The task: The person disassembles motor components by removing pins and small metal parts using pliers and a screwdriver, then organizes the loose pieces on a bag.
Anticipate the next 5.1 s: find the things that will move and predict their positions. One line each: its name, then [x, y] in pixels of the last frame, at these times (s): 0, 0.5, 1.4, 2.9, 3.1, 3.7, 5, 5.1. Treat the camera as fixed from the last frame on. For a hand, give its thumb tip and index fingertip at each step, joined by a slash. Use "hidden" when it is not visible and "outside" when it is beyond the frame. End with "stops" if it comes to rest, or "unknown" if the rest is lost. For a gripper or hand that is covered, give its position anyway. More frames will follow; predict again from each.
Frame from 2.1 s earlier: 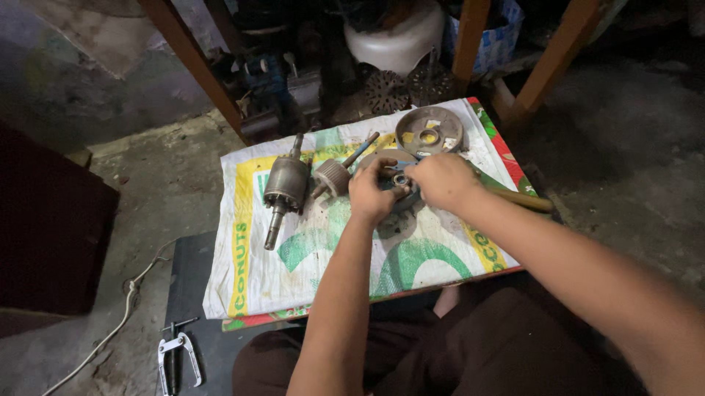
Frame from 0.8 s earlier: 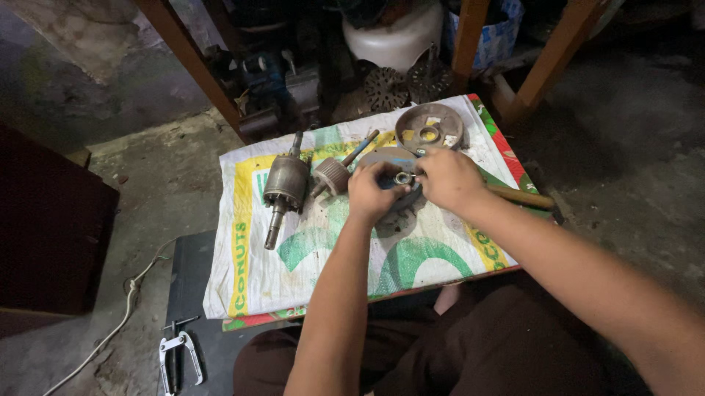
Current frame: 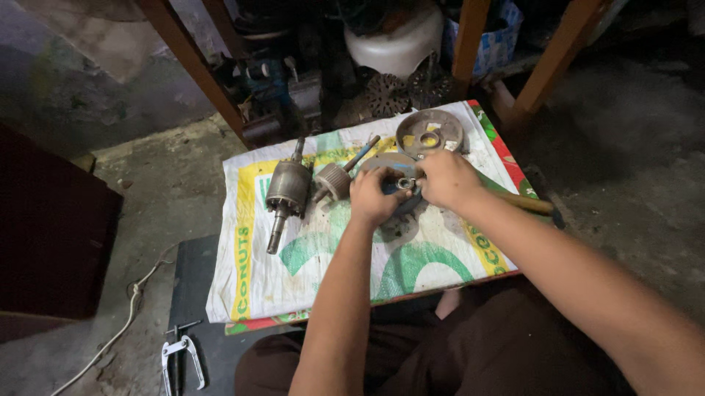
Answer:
slim metal pliers: [420, 180] [413, 178] hidden [501, 211] [501, 212] [501, 213] hidden hidden
left hand: [410, 196]/[398, 177] [411, 195]/[398, 176] [409, 196]/[393, 174] [404, 192]/[404, 177] [403, 191]/[403, 179] [361, 184]/[365, 176] [400, 195]/[402, 171] [406, 194]/[403, 173]
right hand: [421, 185]/[421, 178] [419, 176]/[414, 171] [411, 182]/[406, 179] [443, 187]/[448, 180] [442, 189]/[448, 182] [441, 191]/[446, 184] [447, 205]/[437, 194] [447, 208]/[439, 192]

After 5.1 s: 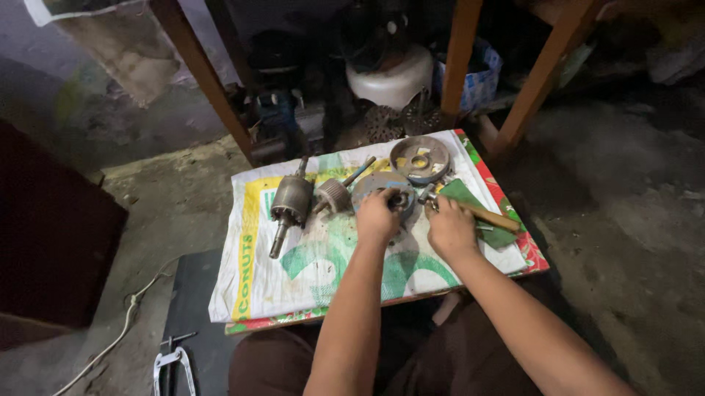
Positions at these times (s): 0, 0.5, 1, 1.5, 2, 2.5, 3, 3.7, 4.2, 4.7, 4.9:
small steel ball bearing: [399, 200] [402, 204] [394, 196] [391, 194] [389, 195] [388, 192] [387, 190] [391, 203] stops
slim metal pliers: hidden hidden hidden hidden hidden [414, 188] [412, 189] [424, 194] [450, 201] stops
left hand: [399, 211]/[396, 192] [403, 214]/[400, 193] [390, 196]/[394, 192] [386, 193]/[394, 194] [385, 191]/[396, 192] [385, 190]/[394, 191] [383, 188]/[392, 189] [396, 207]/[394, 197] [383, 212]/[396, 194] [378, 199]/[382, 190] [391, 209]/[394, 194]
right hand: [435, 223]/[429, 209] [435, 223]/[436, 215] [441, 222]/[439, 212] [434, 203]/[430, 190] [437, 220]/[420, 220] [426, 197]/[414, 191] [416, 191]/[412, 179] [420, 202]/[424, 186] [437, 183]/[436, 177] [441, 176]/[435, 174] [441, 179]/[437, 176]

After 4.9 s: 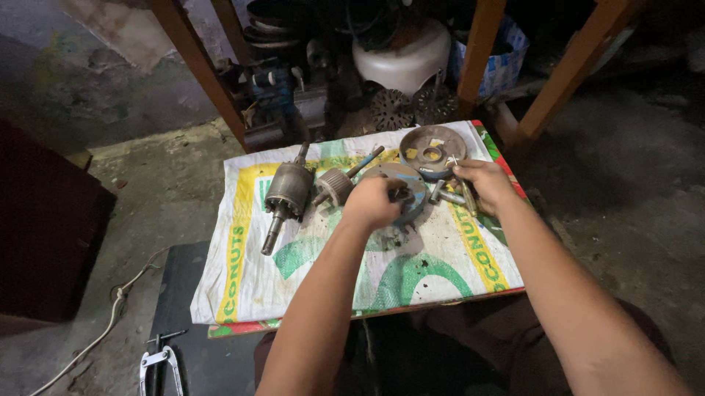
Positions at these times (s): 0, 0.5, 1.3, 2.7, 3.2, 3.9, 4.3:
slim metal pliers: [466, 190] [468, 197] [481, 220] [475, 212] [462, 197] [442, 168] [450, 134]
hammer with wooden handle: [454, 198] [454, 198] [454, 198] [489, 207] stops
left hand: [399, 203]/[402, 186] [406, 209]/[398, 187] [410, 210]/[401, 189] [403, 190]/[392, 183] [399, 209]/[398, 180] [400, 211]/[394, 172] [398, 201]/[398, 178]
right hand: [456, 170]/[450, 166] [448, 180]/[444, 172] [432, 207]/[428, 202] [440, 219]/[438, 219] [442, 175]/[442, 175] [451, 173]/[446, 161] [444, 154]/[428, 165]

